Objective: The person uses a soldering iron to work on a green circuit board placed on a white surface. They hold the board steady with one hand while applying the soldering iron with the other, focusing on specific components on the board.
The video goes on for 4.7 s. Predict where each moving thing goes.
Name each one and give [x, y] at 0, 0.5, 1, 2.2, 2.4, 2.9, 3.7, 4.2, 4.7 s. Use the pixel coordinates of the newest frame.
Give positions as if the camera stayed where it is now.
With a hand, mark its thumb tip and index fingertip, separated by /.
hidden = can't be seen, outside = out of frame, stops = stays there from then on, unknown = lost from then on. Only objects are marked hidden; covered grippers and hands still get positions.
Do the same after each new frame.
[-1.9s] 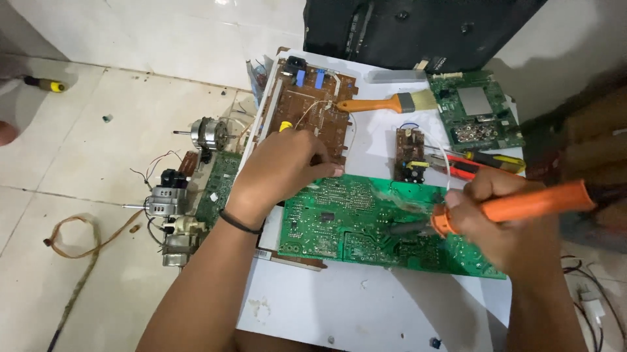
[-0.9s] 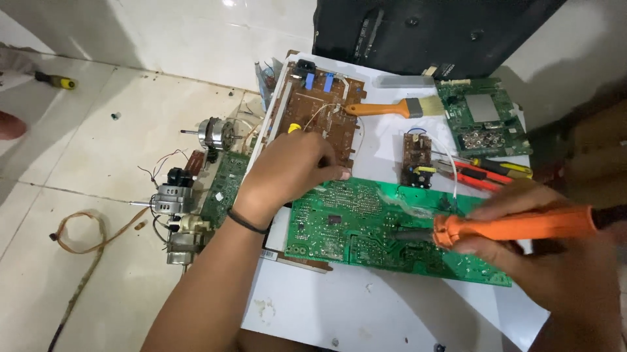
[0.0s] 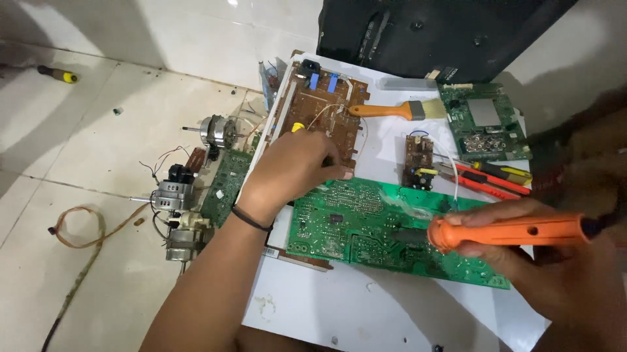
orange soldering iron: [495, 233] [489, 215] [488, 214] [537, 203] [517, 203] [507, 201] [494, 200] [492, 202] [488, 203]
right hand: [462, 247]/[469, 225] [453, 236]/[461, 209] [450, 234]/[454, 215] [502, 190]/[522, 202] [494, 193]/[498, 202] [475, 183]/[503, 207] [470, 182]/[500, 208] [469, 185]/[481, 205] [468, 185]/[480, 206]

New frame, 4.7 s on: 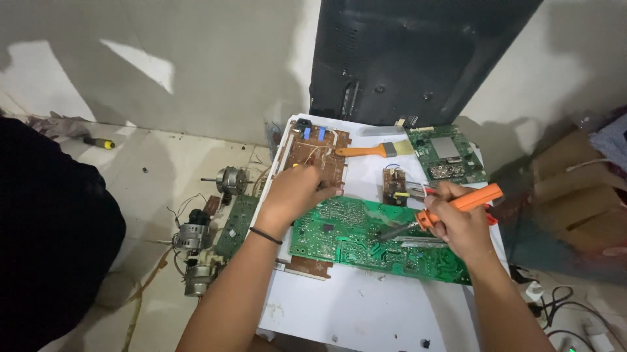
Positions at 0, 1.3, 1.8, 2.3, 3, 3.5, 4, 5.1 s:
orange soldering iron: [445, 211] [444, 211] [444, 213] [426, 215] [429, 217] [447, 214] stops
right hand: [428, 199]/[440, 214] [427, 198]/[440, 213] [425, 202]/[438, 220] [401, 210]/[419, 225] [402, 211]/[431, 226] [429, 202]/[439, 219] [425, 200]/[436, 215] [425, 199]/[436, 214]

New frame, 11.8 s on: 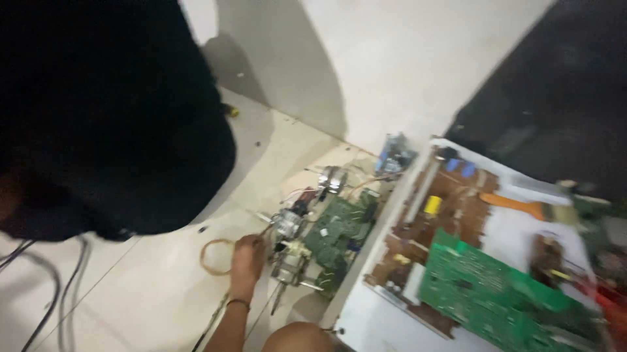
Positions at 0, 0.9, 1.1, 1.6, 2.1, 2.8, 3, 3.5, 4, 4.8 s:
thin pale wire: hidden [491, 197] [491, 197] [491, 197] hidden hidden hidden hidden hidden [532, 209]
looped tan cable: [227, 258] hidden hidden hidden [265, 280] stops
left hand: [261, 242]/[262, 242] [319, 228]/[310, 208] [425, 196]/[414, 179] [486, 202]/[475, 199] [470, 205]/[479, 194] [463, 212]/[466, 199] [457, 213]/[463, 199] [454, 218]/[465, 203] [456, 218]/[466, 201] [506, 200]/[501, 201]

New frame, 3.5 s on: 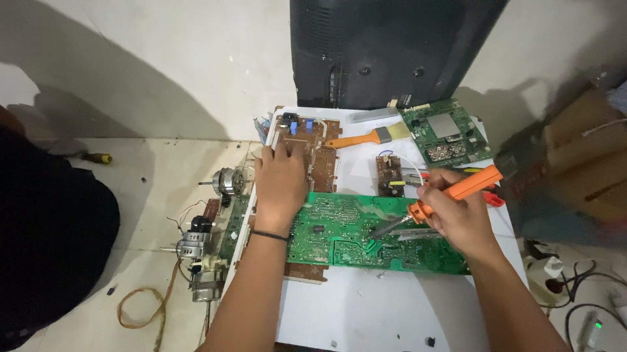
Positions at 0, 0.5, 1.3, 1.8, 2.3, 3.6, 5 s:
orange soldering iron: [439, 200] [447, 199] [449, 195] [445, 198] [444, 197] [444, 195] [356, 155]
thin pale wire: hidden hidden [325, 142] [322, 144] [322, 147] [310, 149] [311, 161]
left hand: [294, 174]/[298, 158] [294, 174]/[299, 156] [303, 144]/[307, 146] [299, 142]/[303, 144] [304, 140]/[304, 148] [291, 147]/[291, 146] [296, 161]/[291, 160]
right hand: [420, 190]/[431, 204] [426, 187]/[438, 202] [429, 182]/[441, 193] [425, 185]/[439, 199] [423, 184]/[437, 199] [429, 180]/[440, 194] [345, 146]/[352, 161]

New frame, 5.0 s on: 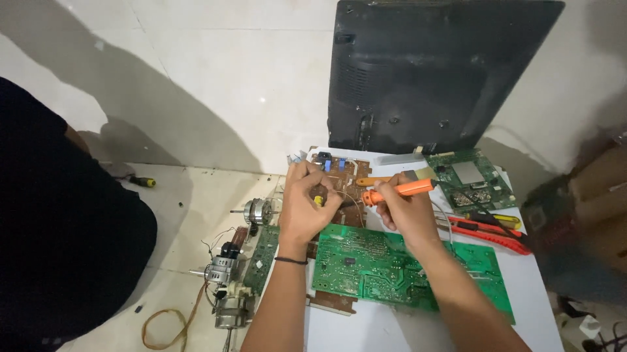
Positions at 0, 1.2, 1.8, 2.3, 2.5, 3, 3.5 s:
thin pale wire: [348, 197] [349, 199] [349, 206] [347, 206] stops
left hand: [334, 195]/[330, 194] [334, 198]/[330, 198] [334, 193]/[328, 202] [334, 187]/[324, 203] stops
right hand: [378, 185]/[384, 199] [371, 191]/[375, 207] stops

